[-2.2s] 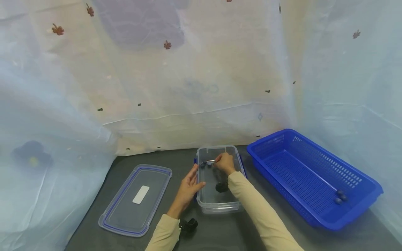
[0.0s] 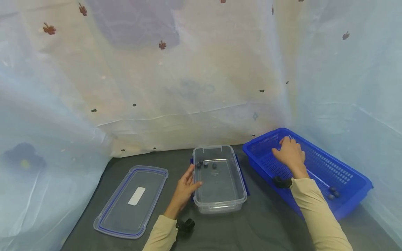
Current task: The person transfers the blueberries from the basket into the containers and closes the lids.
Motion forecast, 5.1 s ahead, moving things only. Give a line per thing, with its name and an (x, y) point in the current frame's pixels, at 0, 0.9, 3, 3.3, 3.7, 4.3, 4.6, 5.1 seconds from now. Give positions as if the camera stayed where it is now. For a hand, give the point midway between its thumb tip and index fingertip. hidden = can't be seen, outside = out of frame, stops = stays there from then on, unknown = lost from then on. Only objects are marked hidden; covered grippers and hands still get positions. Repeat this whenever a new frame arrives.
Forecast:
dark blueberry: (332, 190) hidden hidden hidden hidden (282, 139) (270, 137) (248, 139)
right hand: (275, 147) (320, 174) unknown

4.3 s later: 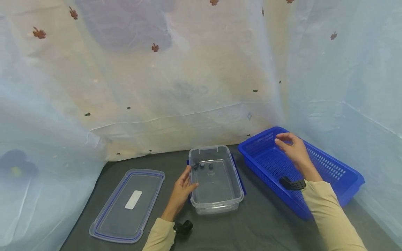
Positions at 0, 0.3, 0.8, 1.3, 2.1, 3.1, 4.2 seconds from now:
dark blueberry: (276, 138) (265, 136) (243, 139) (221, 144) (202, 157) (200, 172) (196, 178)
right hand: (275, 138) (262, 137) (241, 139) (218, 145) (200, 158) (198, 172) (204, 152)

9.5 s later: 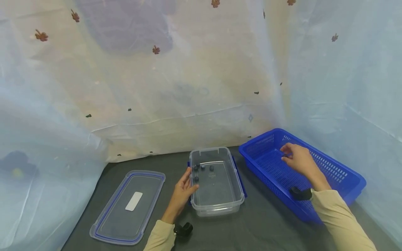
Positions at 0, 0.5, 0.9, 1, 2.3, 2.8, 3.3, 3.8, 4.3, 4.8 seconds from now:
dark blueberry: hidden (265, 152) (245, 152) (241, 152) (205, 170) (208, 174) (201, 189) stops
right hand: (280, 155) (261, 152) (239, 154) (236, 154) (204, 171) (205, 176) (205, 174) (205, 168) (203, 163) (221, 153)

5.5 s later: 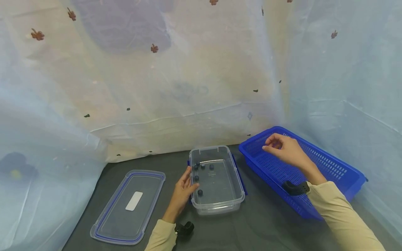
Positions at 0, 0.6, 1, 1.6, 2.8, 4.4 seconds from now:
right hand: (263, 148) (285, 153) (306, 160) (311, 172) (316, 178) unknown

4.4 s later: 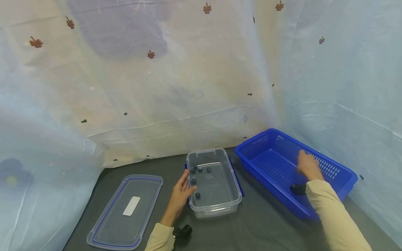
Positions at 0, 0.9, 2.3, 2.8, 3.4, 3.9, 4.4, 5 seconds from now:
dark blueberry: hidden (275, 147) (206, 159) (199, 167) (201, 175) (203, 176) stops
left hand: (189, 180) (189, 179) (189, 179) (189, 179) (189, 179) (189, 179) (187, 176) (157, 175)

